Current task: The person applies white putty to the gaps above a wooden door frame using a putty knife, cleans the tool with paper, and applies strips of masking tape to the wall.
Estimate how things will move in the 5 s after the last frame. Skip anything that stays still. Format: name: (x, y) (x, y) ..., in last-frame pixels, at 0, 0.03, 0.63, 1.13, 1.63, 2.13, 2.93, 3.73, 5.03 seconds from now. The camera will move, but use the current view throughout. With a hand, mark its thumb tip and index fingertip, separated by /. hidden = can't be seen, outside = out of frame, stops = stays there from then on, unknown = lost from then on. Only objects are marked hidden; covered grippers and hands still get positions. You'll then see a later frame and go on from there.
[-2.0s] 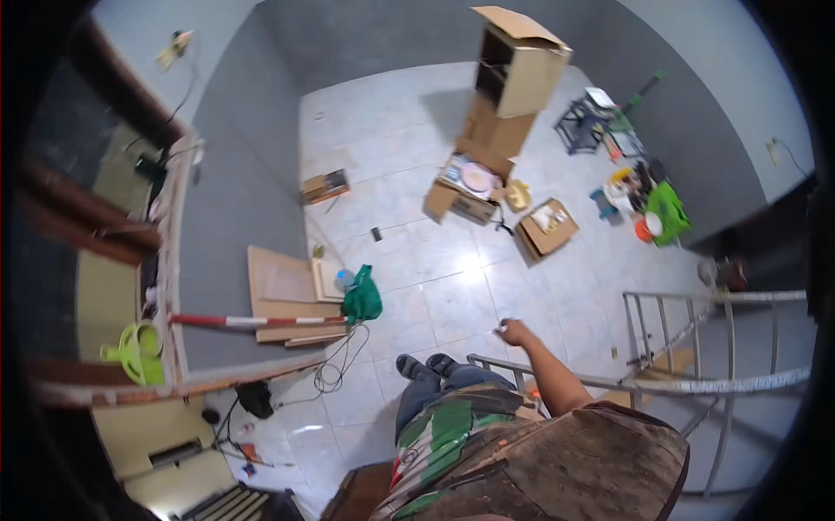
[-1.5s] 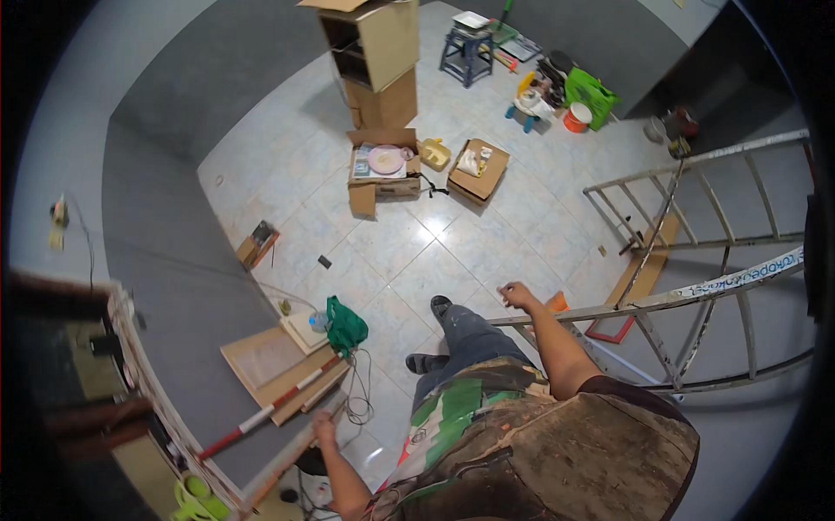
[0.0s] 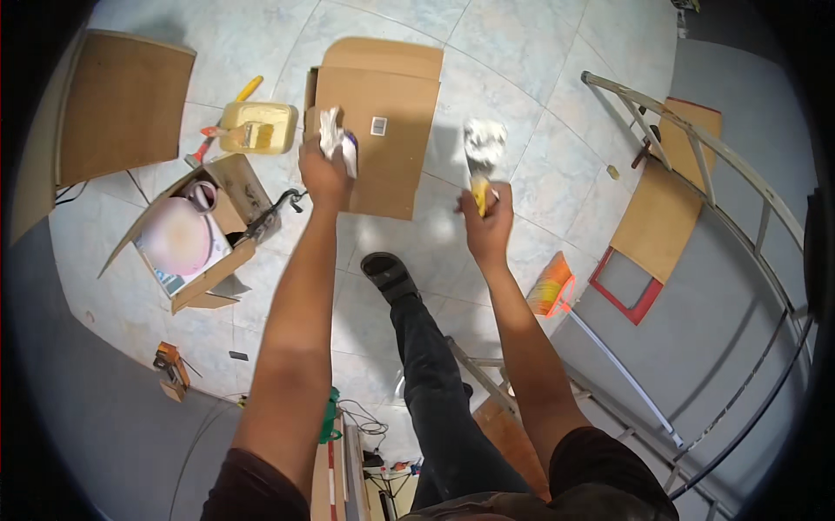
putty knife with yellow handle: (483, 167) (491, 179) outside outside outside outside hidden hidden hidden
white and purple putty bag: (337, 139) (338, 147) outside outside outside outside outside hidden hidden
left hand: (340, 143)/(326, 133) (339, 156)/(326, 145) outside outside outside outside outside unknown
right hand: (464, 183)/(478, 182) (472, 201)/(487, 199) (398, 501)/(406, 496) outside outside outside unknown

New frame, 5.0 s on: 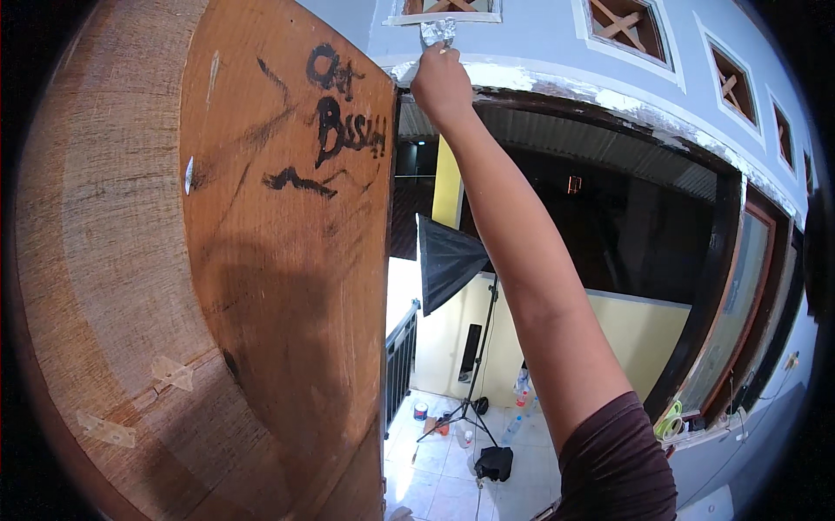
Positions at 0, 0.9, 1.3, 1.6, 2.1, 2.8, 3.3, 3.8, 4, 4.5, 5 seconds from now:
putty knife with yellow handle: (438, 38) (414, 36) (433, 33) (440, 36) (438, 37) (436, 42) (441, 38) (440, 39) (440, 33) (508, 51) (568, 131)
right hand: (430, 66)/(443, 45) (398, 69)/(408, 59) (422, 68)/(437, 40) (427, 72)/(443, 44) (419, 68)/(433, 48) (430, 80)/(438, 61) (435, 73)/(449, 45) (436, 73)/(442, 64) (452, 65)/(451, 49) (516, 47)/(509, 46) (587, 152)/(587, 111)

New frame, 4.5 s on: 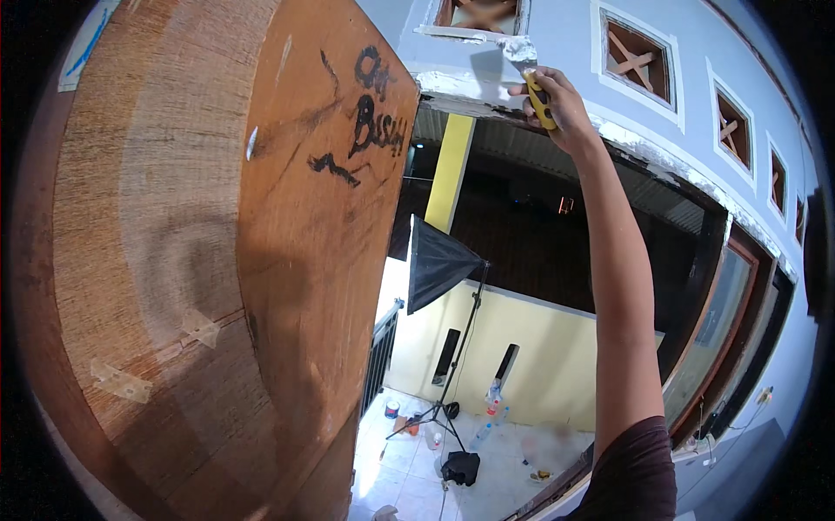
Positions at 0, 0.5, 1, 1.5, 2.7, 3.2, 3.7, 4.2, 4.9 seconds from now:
putty knife with yellow handle: (528, 76) (573, 157) (515, 463) (509, 497) (588, 462) (619, 460) (608, 460) (621, 458) (613, 459)
white and purple putty bag: (385, 513) (394, 510) (415, 478) (468, 514) (559, 497) (583, 491) (571, 476) (577, 476) (580, 487)
left hand: outside (401, 515)/outside (412, 473)/(414, 474) (450, 509)/(452, 492) (546, 496)/(546, 488) (584, 493)/(578, 472) (579, 487)/(566, 473) (597, 481)/(585, 469) (591, 492)/(579, 479)
right hand: (537, 74)/(530, 71) (587, 177)/(591, 142) (505, 470)/(502, 465) outside/(491, 498) (563, 489)/(572, 461) (595, 481)/(603, 453) (592, 489)/(593, 461) (593, 480)/(602, 467) (594, 481)/(596, 471)

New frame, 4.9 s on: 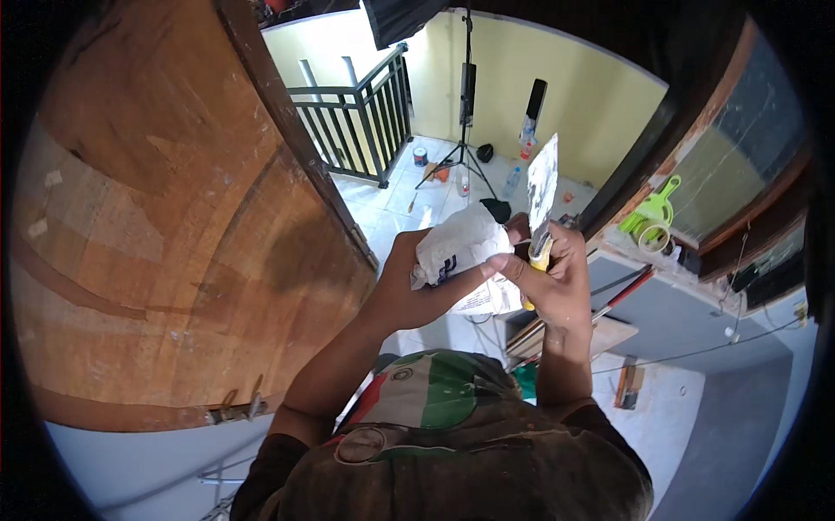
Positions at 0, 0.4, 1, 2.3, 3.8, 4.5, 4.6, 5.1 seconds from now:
putty knife with yellow handle: (540, 228) (580, 233) (586, 235) (584, 216) (503, 206) (472, 142) (458, 100) hidden
white and purple putty bag: (467, 260) (508, 253) (520, 252) (468, 254) (415, 251) (406, 248) (415, 248) (368, 243)
left hand: (487, 277)/(481, 245) (489, 259)/(499, 206) (526, 261)/(509, 226) (478, 236)/(473, 191) (437, 202)/(423, 191) (406, 224)/(404, 223) (411, 232)/(410, 231) (361, 226)/(367, 227)
right hand: (492, 258)/(502, 240) (516, 245)/(526, 237) (513, 260)/(534, 243) (574, 245)/(598, 184) (495, 241)/(492, 206) (483, 151)/(457, 137) (471, 111)/(447, 99) unknown

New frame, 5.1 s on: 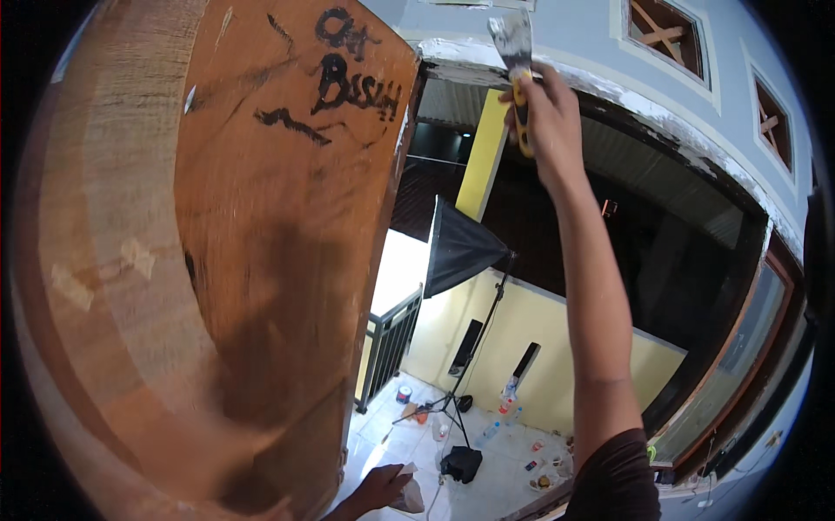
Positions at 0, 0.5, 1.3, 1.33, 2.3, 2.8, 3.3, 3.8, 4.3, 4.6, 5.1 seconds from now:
putty knife with yellow handle: (518, 70) (501, 1) (499, 6) (500, 7) (498, 10) (516, 14) (505, 12) (514, 23) (505, 11) (502, 13) (509, 6)
white and purple putty bag: (408, 491) (392, 459) hidden hidden hidden hidden hidden hidden hidden hidden hidden
left hand: (408, 477)/(407, 476) (394, 445)/(394, 447) (414, 446)/(416, 442) (412, 444)/(415, 443) (412, 452)/(414, 454) (415, 454)/(418, 451) (418, 457)/(427, 459) (423, 466)/(421, 468) (426, 489)/(433, 468) (425, 496)/(433, 471) (424, 497)/(436, 471)
right hand: (520, 77)/(512, 72) (521, 12)/(511, 0) (526, 17)/(505, 1) (526, 17)/(505, 1) (535, 24)/(515, 12) (549, 29)/(522, 12) (547, 28)/(520, 13) (557, 33)/(525, 20) (539, 26)/(518, 12) (539, 29)/(515, 15) (542, 23)/(519, 8)

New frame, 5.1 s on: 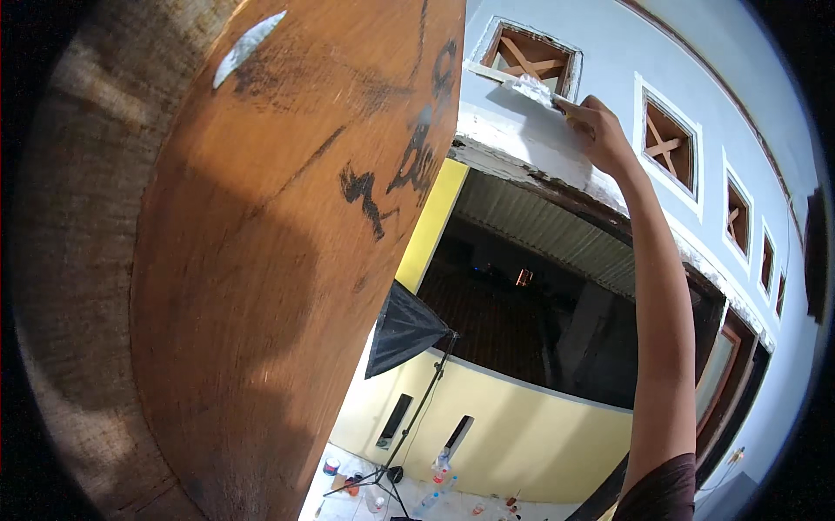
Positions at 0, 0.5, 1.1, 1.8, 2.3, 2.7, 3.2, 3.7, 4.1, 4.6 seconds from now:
putty knife with yellow handle: (548, 98) (534, 92) (575, 88) (533, 81) (557, 98) (532, 74) (569, 95) (534, 78) (571, 96) (531, 420)
right hand: (575, 124)/(557, 103) (569, 107)/(544, 89) (608, 110)/(584, 93) (574, 96)/(543, 78) (596, 116)/(569, 98) (571, 90)/(545, 74) (600, 110)/(577, 93) (568, 94)/(546, 76) (602, 127)/(584, 104) (528, 444)/(528, 429)

